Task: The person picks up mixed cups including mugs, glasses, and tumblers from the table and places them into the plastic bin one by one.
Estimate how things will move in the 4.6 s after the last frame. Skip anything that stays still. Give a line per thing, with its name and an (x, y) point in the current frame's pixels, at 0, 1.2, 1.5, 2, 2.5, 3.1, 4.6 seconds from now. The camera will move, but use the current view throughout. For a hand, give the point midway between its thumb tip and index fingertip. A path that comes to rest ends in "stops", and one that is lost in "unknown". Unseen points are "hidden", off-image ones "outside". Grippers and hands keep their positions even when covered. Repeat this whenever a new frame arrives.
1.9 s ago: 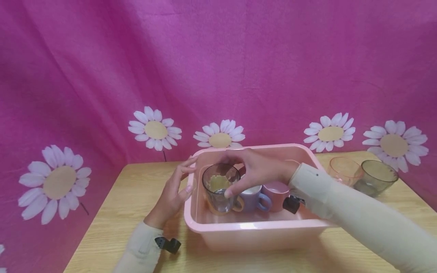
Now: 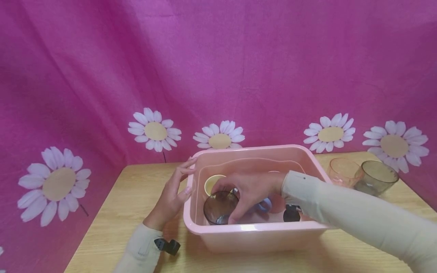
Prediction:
right hand: (223, 207) (224, 214) (224, 216) (226, 218) (227, 217) (224, 215) (222, 198)

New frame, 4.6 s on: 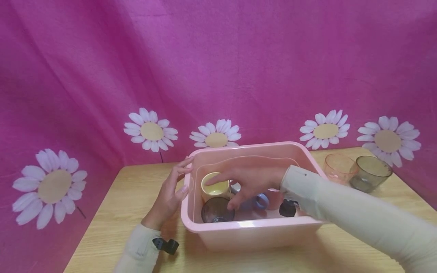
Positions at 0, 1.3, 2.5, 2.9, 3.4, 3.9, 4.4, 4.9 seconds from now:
right hand: (219, 197) (228, 160) (258, 136) (273, 134) (294, 133) (313, 131) (325, 132) (331, 141)

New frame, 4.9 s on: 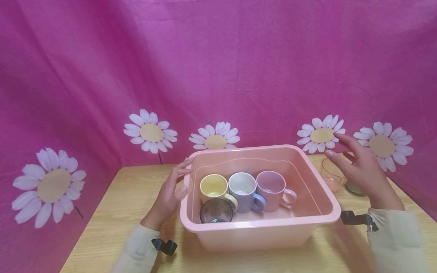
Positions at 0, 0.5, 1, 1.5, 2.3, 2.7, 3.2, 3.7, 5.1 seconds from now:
clear pink glass tumbler: (333, 174) (333, 174) (333, 174) (333, 174) (333, 174) (333, 170) (332, 169) (332, 170) (335, 164)
right hand: (327, 144) (327, 147) (331, 150) (332, 154) (329, 156) (327, 156) (329, 158) (330, 162) (333, 156)

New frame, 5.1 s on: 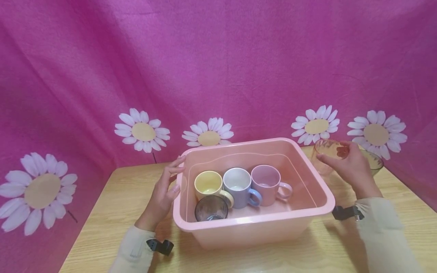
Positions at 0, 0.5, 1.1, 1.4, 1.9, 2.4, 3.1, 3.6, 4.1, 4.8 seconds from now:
clear pink glass tumbler: (328, 156) (332, 148) (338, 140) (341, 138) (341, 134) (335, 134) (324, 137) (315, 141) (302, 140) (284, 141)
right hand: (327, 148) (332, 140) (340, 135) (341, 133) (342, 132) (338, 134) (327, 139) (320, 143) (307, 139) (283, 138)

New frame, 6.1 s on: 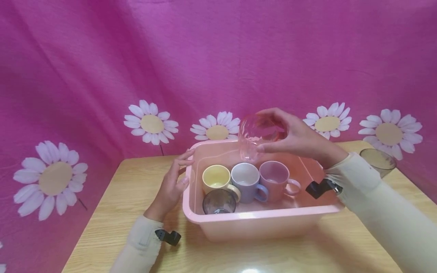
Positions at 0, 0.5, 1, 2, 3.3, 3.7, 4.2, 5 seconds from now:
clear pink glass tumbler: (259, 137) (251, 156) (249, 172) (251, 185) (254, 190) (254, 190) (252, 196) (251, 199)
right hand: (258, 133) (251, 150) (250, 164) (250, 182) (253, 193) (252, 194) (250, 199) (252, 201)

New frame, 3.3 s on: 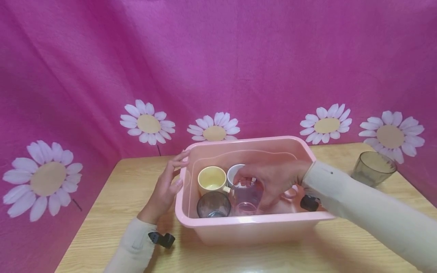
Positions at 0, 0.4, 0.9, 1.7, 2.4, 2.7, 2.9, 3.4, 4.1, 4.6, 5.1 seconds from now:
clear pink glass tumbler: (249, 193) (248, 194) (247, 199) stops
right hand: (248, 196) (247, 196) (246, 202) (247, 204) (243, 196) (240, 192) (237, 188) (235, 174) (239, 155) (249, 149) (258, 143)

